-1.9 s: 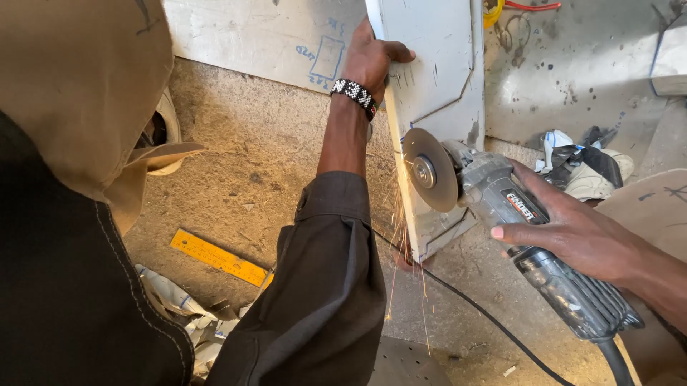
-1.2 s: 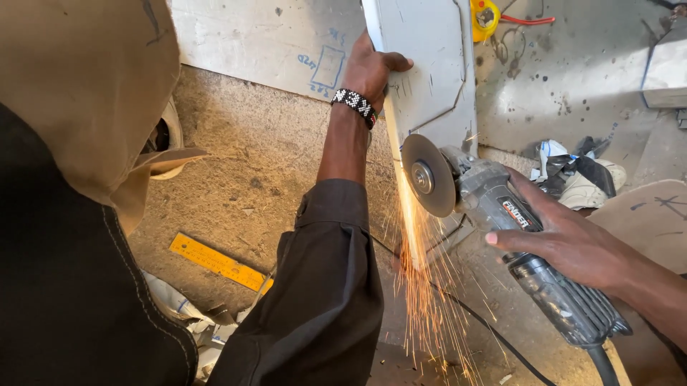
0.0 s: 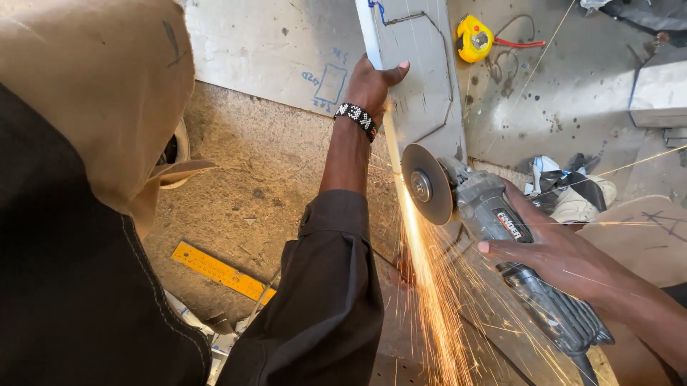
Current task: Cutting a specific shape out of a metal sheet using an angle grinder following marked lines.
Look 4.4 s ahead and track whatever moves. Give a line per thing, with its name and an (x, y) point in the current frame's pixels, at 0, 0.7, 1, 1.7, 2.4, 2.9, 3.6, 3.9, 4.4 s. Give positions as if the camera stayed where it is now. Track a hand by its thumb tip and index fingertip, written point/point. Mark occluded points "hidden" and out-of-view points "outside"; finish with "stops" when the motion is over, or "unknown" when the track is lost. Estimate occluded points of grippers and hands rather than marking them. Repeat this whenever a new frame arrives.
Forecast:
gray corded angle grinder: (505, 236) (519, 225) (511, 233) (509, 232) (506, 237) (506, 237) (506, 238) (506, 232) (502, 240)
left hand: (402, 69)/(394, 57) (396, 76)/(386, 56) (396, 75)/(386, 54) (397, 73)/(388, 54) (394, 67)/(386, 58) (391, 68)/(383, 61) (388, 71)/(380, 60) stops
right hand: (484, 249)/(506, 186) (502, 238)/(522, 175) (494, 245)/(510, 179) (491, 245)/(508, 179) (487, 249)/(506, 182) (486, 250)/(509, 187) (490, 250)/(505, 181) (487, 243)/(506, 175) (486, 250)/(503, 182)

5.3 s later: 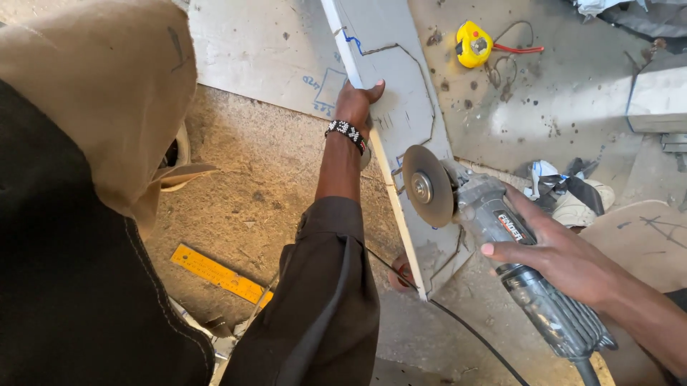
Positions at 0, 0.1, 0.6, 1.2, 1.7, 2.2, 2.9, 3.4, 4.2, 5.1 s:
gray corded angle grinder: (506, 241) (506, 242) (496, 243) (506, 236) (515, 231) (501, 243) (493, 242) stops
long marked metal sheet: (405, 116) (403, 115) (406, 114) (405, 117) (401, 115) (406, 110) (418, 114) (418, 114) (419, 115) (417, 120)
left hand: (379, 87)/(369, 76) (379, 88)/(368, 76) (384, 93)/(368, 73) (380, 100)/(371, 89) (376, 101)/(366, 93) (378, 106)/(370, 88) (393, 109)/(390, 85) (394, 106)/(390, 85) (394, 94)/(390, 84) (390, 93)/(387, 91)
right hand: (492, 251)/(505, 192) (491, 253)/(505, 191) (480, 254)/(494, 190) (491, 247)/(505, 188) (500, 242)/(515, 178) (485, 254)/(495, 189) (476, 251)/(489, 192) (476, 248)/(489, 189) (474, 248)/(489, 190) (472, 253)/(489, 196)

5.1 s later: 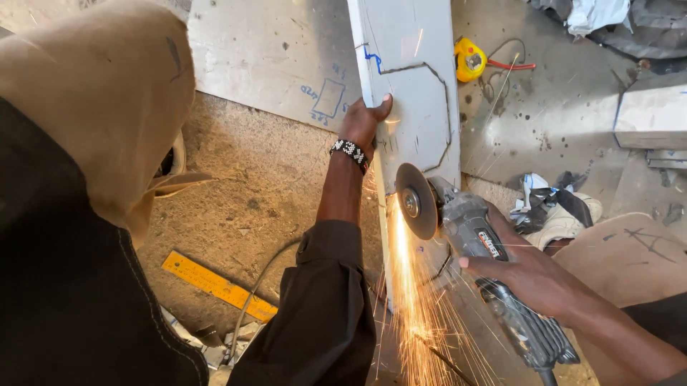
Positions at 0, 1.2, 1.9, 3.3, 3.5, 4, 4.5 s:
gray corded angle grinder: (485, 254) (490, 253) (488, 249) (490, 252) (489, 252) (494, 254) (498, 236)
long marked metal sheet: (413, 129) (407, 131) (405, 129) (403, 128) (404, 129) (392, 130) (373, 106)
left hand: (388, 102)/(385, 99) (384, 107)/(378, 101) (381, 105)/(377, 102) (372, 105)/(373, 109) (372, 108)/(372, 112) (362, 103)/(360, 113) (347, 78)/(328, 82)
right hand: (466, 264)/(484, 207) (473, 262)/(489, 203) (470, 260)/(486, 198) (473, 263)/(485, 196) (470, 264)/(483, 197) (475, 266)/(484, 197) (482, 246)/(496, 194)

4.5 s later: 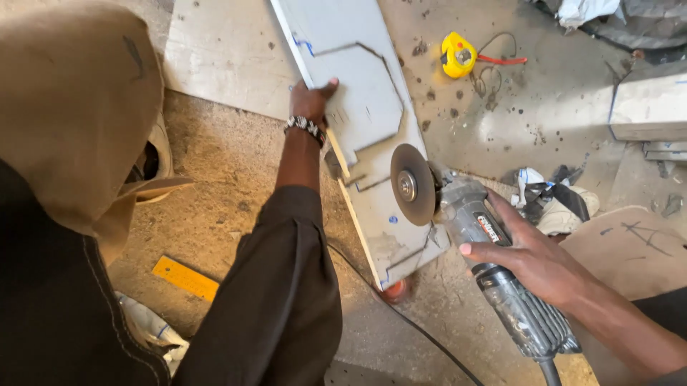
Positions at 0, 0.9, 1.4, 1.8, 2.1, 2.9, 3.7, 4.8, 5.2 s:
gray corded angle grinder: (486, 239) (462, 221) (435, 198) (429, 195) (430, 197) (426, 196) (423, 198) (422, 182) (421, 191)
left hand: (335, 80)/(317, 84) (330, 208)/(327, 202) (337, 191)/(333, 189) (338, 190)/(334, 187) (343, 193)/(333, 188) (343, 188)/(333, 186) (343, 191)/(335, 186) (341, 192)/(336, 185) (348, 194)/(347, 187)
right hand: (469, 250)/(485, 196) (445, 228)/(454, 179) (419, 204)/(420, 158) (410, 203)/(423, 157) (412, 204)/(423, 158) (410, 203)/(419, 157) (407, 206)/(421, 161) (408, 186)/(413, 143) (404, 197)/(415, 149)

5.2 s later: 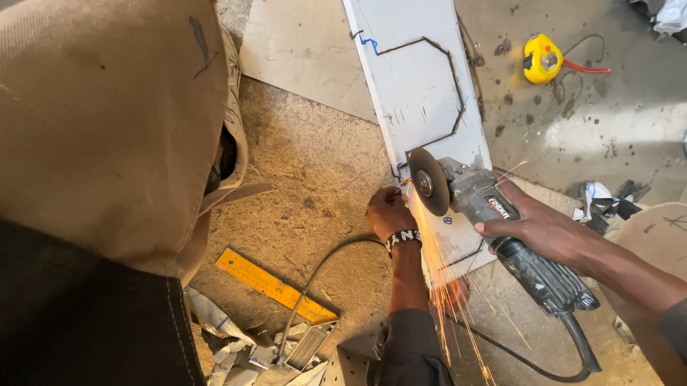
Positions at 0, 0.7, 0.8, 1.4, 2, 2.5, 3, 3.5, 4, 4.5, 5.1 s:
gray corded angle grinder: (499, 222) (496, 224) (495, 224) (501, 217) (497, 221) (497, 216) (498, 214) (498, 219) (511, 211) (502, 222) (501, 223)
left hand: (401, 200)/(401, 192) (397, 202)/(401, 193) (399, 201)/(401, 192) (403, 201)/(403, 191) (401, 196)/(404, 190) (409, 209)/(393, 194) (408, 209)/(384, 189) (386, 198)/(393, 199) (402, 204)/(393, 195) stops
right hand: (482, 229)/(496, 172) (478, 231)/(496, 186) (479, 234)/(494, 178) (485, 222)/(495, 166) (483, 231)/(493, 175) (479, 225)/(494, 170) (481, 224)/(497, 170) (483, 226)/(489, 175) (496, 217)/(508, 165) (485, 229)/(502, 176) (484, 231)/(499, 186)

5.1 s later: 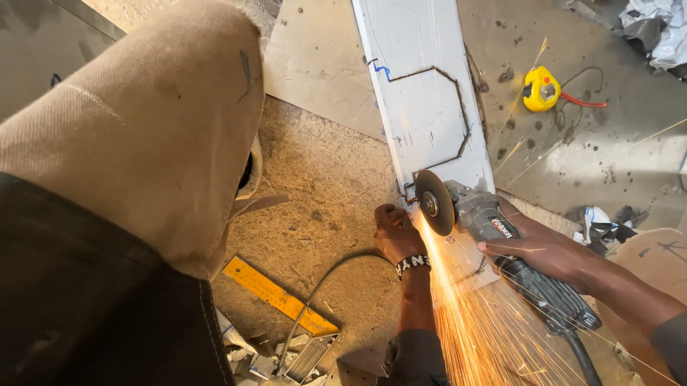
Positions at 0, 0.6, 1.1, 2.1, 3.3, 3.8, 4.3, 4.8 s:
gray corded angle grinder: (501, 241) (503, 239) (528, 240) (552, 279) (502, 233) stops
left hand: (407, 217)/(394, 208) (403, 218)/(395, 208) (396, 229)/(396, 226) (387, 231)/(389, 223) (405, 222)/(402, 216) (412, 225)/(404, 213) (425, 251)/(416, 235) (426, 243)/(424, 238)
right hand: (485, 249)/(500, 205) (487, 245)/(483, 200) (510, 247)/(524, 197) (533, 287)/(548, 226) (488, 241)/(491, 196) (489, 245)/(506, 201) (490, 244)/(504, 197) (483, 248)/(503, 197)

